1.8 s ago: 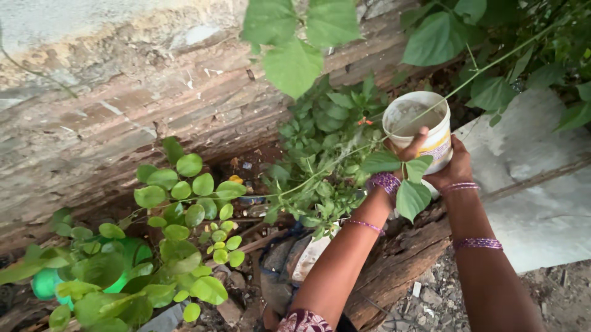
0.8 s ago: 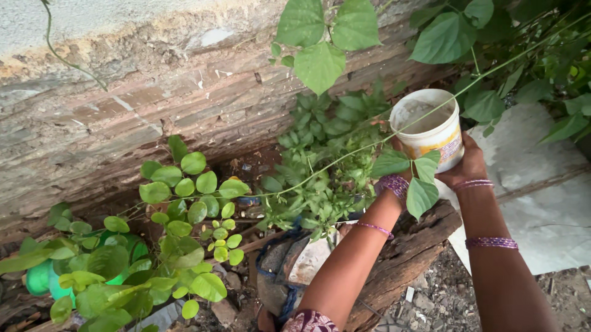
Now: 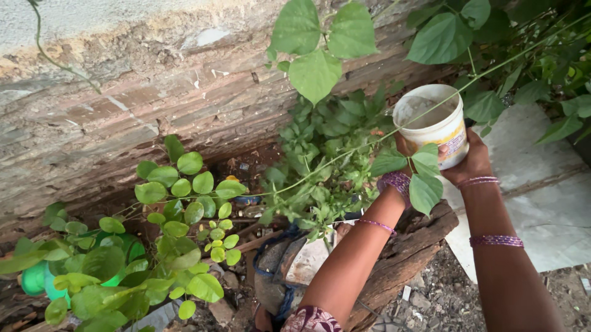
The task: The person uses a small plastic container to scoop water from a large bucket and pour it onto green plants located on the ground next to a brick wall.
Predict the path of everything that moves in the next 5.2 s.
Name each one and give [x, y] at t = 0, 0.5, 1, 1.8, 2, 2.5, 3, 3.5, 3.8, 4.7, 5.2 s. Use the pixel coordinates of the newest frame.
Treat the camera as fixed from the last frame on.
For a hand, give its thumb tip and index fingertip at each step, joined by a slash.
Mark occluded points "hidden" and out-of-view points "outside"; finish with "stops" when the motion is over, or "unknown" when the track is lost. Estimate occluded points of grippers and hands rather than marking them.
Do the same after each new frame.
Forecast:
small white plastic tub with yellow and purple label: [432, 126] [432, 123] [433, 122] [435, 122] [434, 125] [433, 130] [437, 130] [438, 133] [441, 133] [445, 129] [442, 134]
left hand: [447, 151]/[409, 116] [447, 150]/[412, 116] [450, 149]/[410, 116] [453, 150]/[413, 117] [452, 152]/[413, 118] [451, 158]/[419, 125] [453, 162]/[421, 128] [456, 164]/[421, 131] [459, 160]/[420, 128] [459, 166]/[421, 132] [463, 169]/[426, 138]
right hand: [465, 128]/[440, 120] [466, 124]/[440, 116] [471, 121]/[443, 114] [474, 121]/[447, 115] [473, 123]/[445, 117] [471, 128]/[444, 125] [473, 130]/[447, 126] [477, 133]/[451, 129] [481, 133]/[456, 129] [487, 128]/[462, 125] [481, 132]/[455, 127]

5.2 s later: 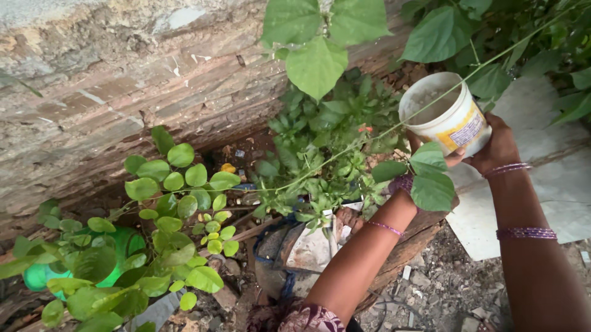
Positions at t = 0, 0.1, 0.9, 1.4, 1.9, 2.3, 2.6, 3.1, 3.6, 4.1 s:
small white plastic tub with yellow and purple label: [444, 115] [443, 116] [447, 116] [452, 118] [447, 128] [450, 130] [451, 131] [457, 126] [466, 143] [470, 150]
left hand: [466, 152]/[427, 120] [464, 153]/[422, 123] [469, 151]/[458, 130] [477, 154]/[458, 131] [471, 156]/[457, 148] [469, 163]/[472, 153] [468, 157]/[460, 154] [478, 153]/[460, 152] [484, 166]/[447, 142] [491, 175]/[442, 146]
right hand: [485, 112]/[458, 108] [485, 112]/[459, 109] [486, 116]/[461, 111] [497, 119]/[467, 112] [495, 121]/[483, 135] [500, 125]/[485, 137] [498, 123]/[487, 136] [508, 125]/[489, 127] [526, 154]/[486, 130] [518, 163]/[486, 140]

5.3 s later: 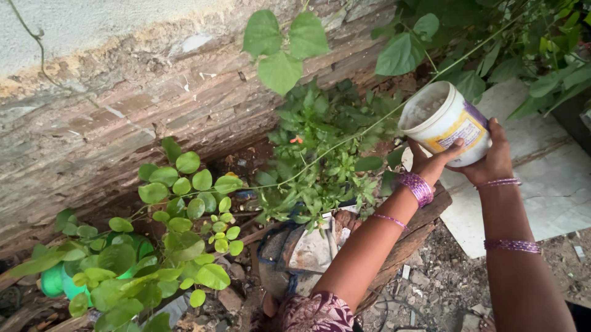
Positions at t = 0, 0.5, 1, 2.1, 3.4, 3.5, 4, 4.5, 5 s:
small white plastic tub with yellow and purple label: [445, 124] [439, 131] [443, 126] [415, 210] [397, 251] [397, 253] [414, 257] [408, 276] [391, 285]
left hand: [462, 146]/[414, 129] [460, 143]/[434, 135] [457, 141]/[410, 139] [428, 231]/[396, 194] [351, 240]/[370, 224] [352, 242]/[371, 225] [364, 249]/[383, 231] [359, 283]/[369, 258] [341, 300]/[354, 274]
right hand: [494, 120]/[463, 115] [480, 116]/[460, 120] [489, 110]/[466, 119] [442, 212]/[434, 201] [433, 227]/[414, 225] [435, 224]/[415, 223] [454, 229]/[431, 229] [436, 243]/[416, 248] [414, 250]/[395, 252]

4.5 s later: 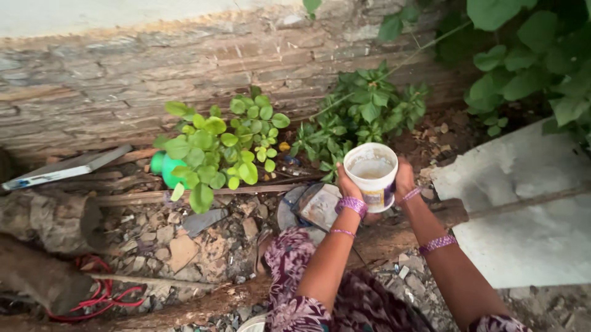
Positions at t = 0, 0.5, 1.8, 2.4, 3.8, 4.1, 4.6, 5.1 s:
small white plastic tub with yellow and purple label: [371, 176] [358, 179] [313, 198] [296, 219] outside outside outside outside
left hand: [337, 164]/[351, 160] [322, 170]/[338, 166] [277, 194]/[292, 186] [261, 219]/[275, 209] outside outside outside outside
right hand: [396, 158]/[382, 159] [381, 160]/[369, 162] [331, 175]/[320, 178] [313, 197]/[303, 200] [229, 317]/[226, 331] outside outside outside

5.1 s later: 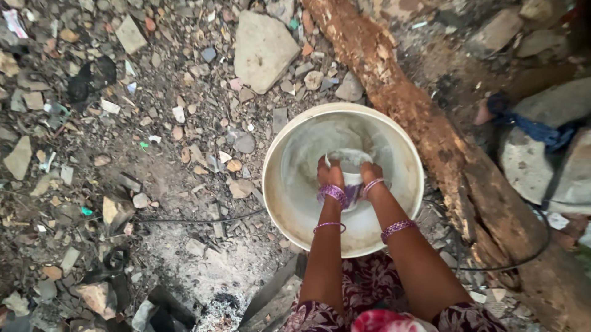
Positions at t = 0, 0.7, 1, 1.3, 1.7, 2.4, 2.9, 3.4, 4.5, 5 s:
small white plastic tub with yellow and purple label: [348, 173] [345, 166] [345, 178] [366, 199] [396, 258] outside outside outside outside hidden
left hand: [333, 156]/[323, 154] [325, 175]/[319, 161] [325, 191]/[317, 170] [339, 217]/[328, 186] [362, 288]/[343, 240] outside outside outside outside unknown
right hand: [365, 164]/[361, 167] [361, 165]/[363, 159] [364, 171]/[364, 162] [389, 184]/[388, 169] [433, 237]/[428, 207] outside outside outside outside outside

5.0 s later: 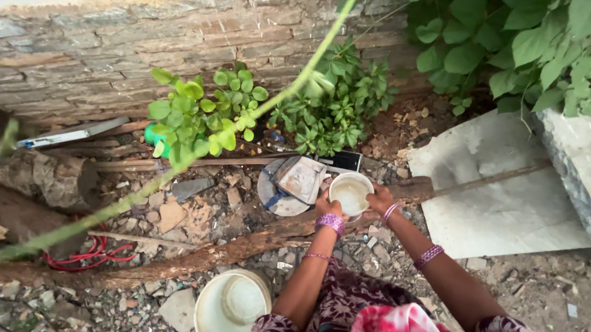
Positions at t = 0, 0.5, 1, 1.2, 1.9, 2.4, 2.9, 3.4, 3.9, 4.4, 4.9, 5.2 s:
small white plastic tub with yellow and purple label: [351, 196] [345, 185] [348, 177] [354, 170] [392, 136] [403, 89] [409, 69] [412, 63] [416, 54] [414, 51] [411, 52] [402, 57]
left hand: [336, 203]/[335, 186] [328, 190]/[324, 181] [334, 175]/[334, 165] [338, 173]/[340, 160] [377, 139]/[374, 130] [386, 79]/[386, 87] [379, 75]/[382, 84] [387, 65]/[400, 59] [399, 53]/[395, 59] [401, 48]/[393, 55] [395, 48]/[389, 50] [383, 56]/[391, 49]
right hand: [367, 196]/[361, 187] [360, 189]/[357, 179] [364, 180]/[361, 170] [370, 174]/[367, 164] [407, 127]/[402, 120] [413, 71]/[412, 73] [422, 51]/[414, 53] [426, 53]/[418, 45] [419, 39]/[413, 33] [416, 32]/[411, 26] [405, 28]/[401, 20] [411, 29]/[410, 17]

